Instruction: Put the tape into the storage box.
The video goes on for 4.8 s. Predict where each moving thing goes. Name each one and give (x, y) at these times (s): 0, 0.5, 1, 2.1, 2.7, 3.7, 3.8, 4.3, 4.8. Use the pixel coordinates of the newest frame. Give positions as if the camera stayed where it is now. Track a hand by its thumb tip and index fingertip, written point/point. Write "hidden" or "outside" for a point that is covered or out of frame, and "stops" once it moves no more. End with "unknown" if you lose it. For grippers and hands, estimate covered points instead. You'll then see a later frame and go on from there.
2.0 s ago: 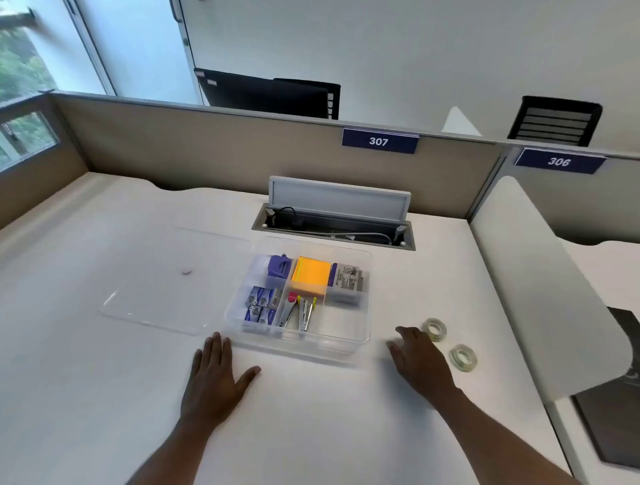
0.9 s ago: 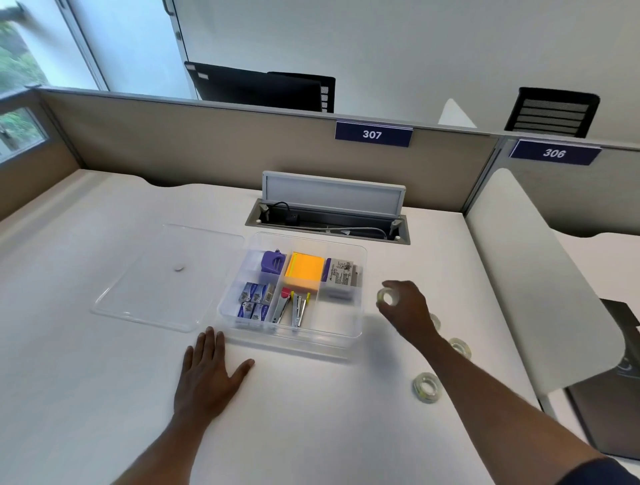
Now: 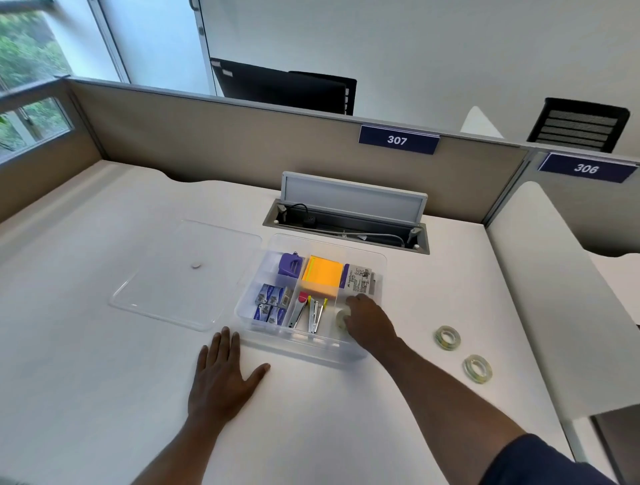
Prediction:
clear tape roll: (440, 405) (440, 405) hidden (345, 326) (339, 335) stops
clear tape roll: (447, 338) (447, 338) (447, 338) (447, 338) hidden (370, 298) (359, 305) (359, 324) (359, 324)
clear tape roll: (477, 368) (477, 368) (477, 368) (477, 368) (477, 368) (477, 368) (477, 368) (477, 368) (444, 344)
left hand: (264, 363)/(232, 332) (265, 365)/(231, 333) (281, 374)/(240, 345) (280, 369)/(241, 340) stops
right hand: (350, 312)/(348, 304) (413, 349)/(427, 346) (428, 403)/(427, 393) (340, 333)/(348, 319) (426, 327)/(437, 325) (367, 304)/(371, 299) (357, 311)/(360, 298) (395, 312)/(398, 301) (461, 372)/(472, 367)

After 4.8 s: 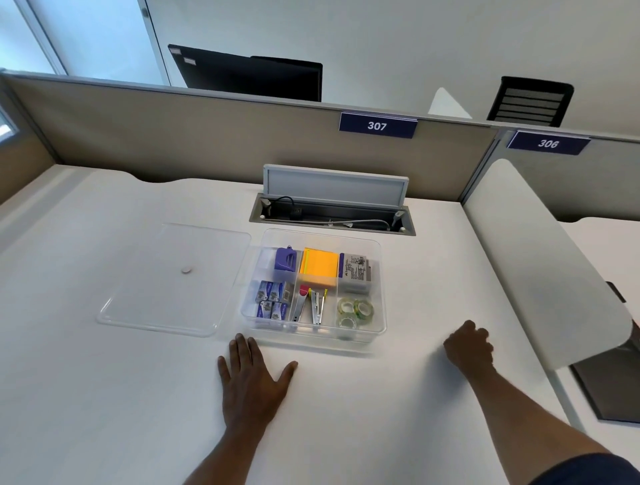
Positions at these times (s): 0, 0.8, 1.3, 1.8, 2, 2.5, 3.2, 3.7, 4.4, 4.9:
clear tape roll: (442, 318) (391, 288) (358, 306) hidden hidden hidden hidden hidden hidden hidden
right hand: (459, 342)/(468, 336) (385, 295)/(394, 282) (362, 318)/(358, 299) (357, 302)/(358, 294) (355, 305)/(353, 302) (354, 302)/(350, 299) (354, 306)/(350, 300) (356, 311)/(356, 299) (350, 305)/(352, 293) (349, 306)/(353, 295)

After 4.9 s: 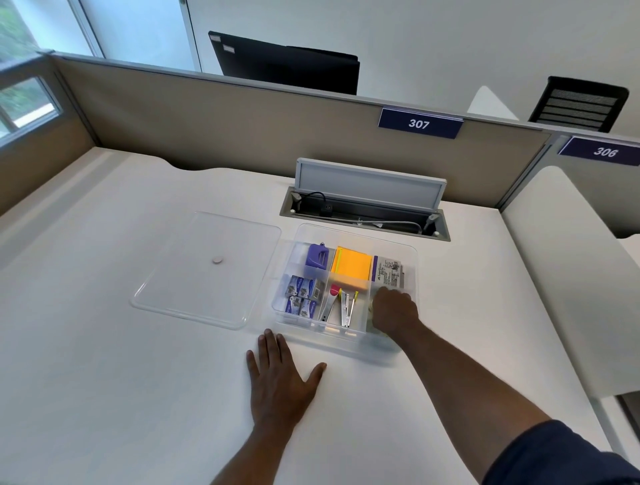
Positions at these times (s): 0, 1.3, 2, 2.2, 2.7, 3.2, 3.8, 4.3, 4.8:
right hand: (382, 311)/(385, 299) (375, 307)/(385, 292) (370, 307)/(385, 293) (383, 300)/(389, 297) (380, 325)/(384, 315) (385, 323)/(385, 313) (379, 312)/(389, 307) (390, 320)/(392, 316) (390, 319)/(396, 314)

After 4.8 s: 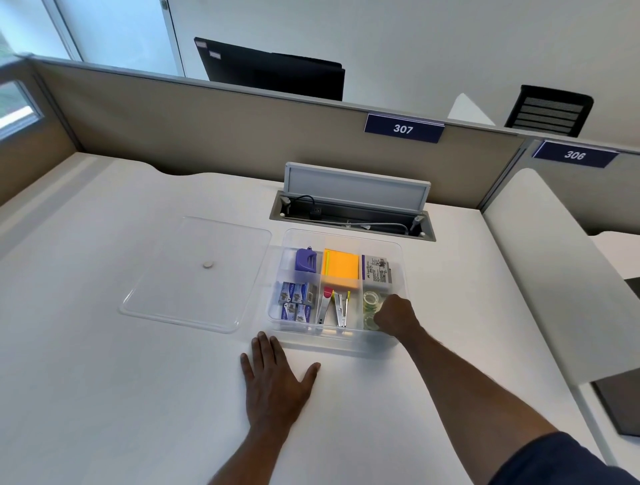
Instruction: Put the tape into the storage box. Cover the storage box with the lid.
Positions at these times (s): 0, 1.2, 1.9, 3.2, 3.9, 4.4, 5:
clear plastic lid: (203, 269) (203, 269) (199, 270) (333, 179) (344, 236) (343, 279) (341, 281)
left hand: (315, 363)/(271, 340) (196, 287)/(175, 273) (156, 276)/(143, 278) (291, 185)/(302, 181) (289, 232)/(269, 229) (281, 270)/(282, 277) (277, 277)/(277, 275)
right hand: (381, 317)/(387, 312) (243, 255)/(252, 258) (237, 272)/(238, 271) (432, 183)/(390, 186) (403, 244)/(397, 245) (411, 284)/(409, 288) (407, 284)/(405, 292)

